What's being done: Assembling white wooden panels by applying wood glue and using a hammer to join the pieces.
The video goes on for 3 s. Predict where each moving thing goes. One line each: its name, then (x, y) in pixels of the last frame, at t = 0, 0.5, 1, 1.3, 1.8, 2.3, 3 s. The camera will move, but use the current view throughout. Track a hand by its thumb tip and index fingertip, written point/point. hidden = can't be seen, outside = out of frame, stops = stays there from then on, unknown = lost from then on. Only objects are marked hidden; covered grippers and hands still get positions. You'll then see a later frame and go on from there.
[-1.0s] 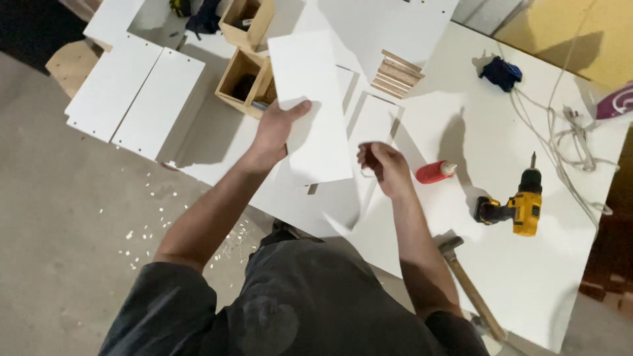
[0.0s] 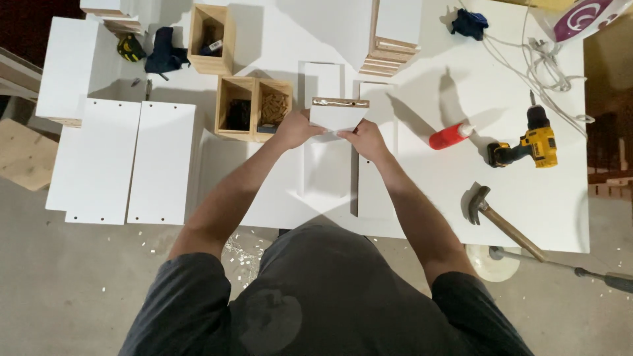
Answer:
left hand: (328, 134)/(318, 120) (327, 133)/(316, 126) (326, 132)/(313, 130) (325, 132)/(312, 130) (320, 136)/(311, 135) (320, 134)/(315, 129) (321, 133)/(317, 130)
right hand: (337, 132)/(345, 124) (334, 130)/(342, 125) (333, 131)/(342, 128) (332, 131)/(341, 128) (333, 132)/(348, 141) (331, 131)/(352, 143) (334, 134)/(332, 124)

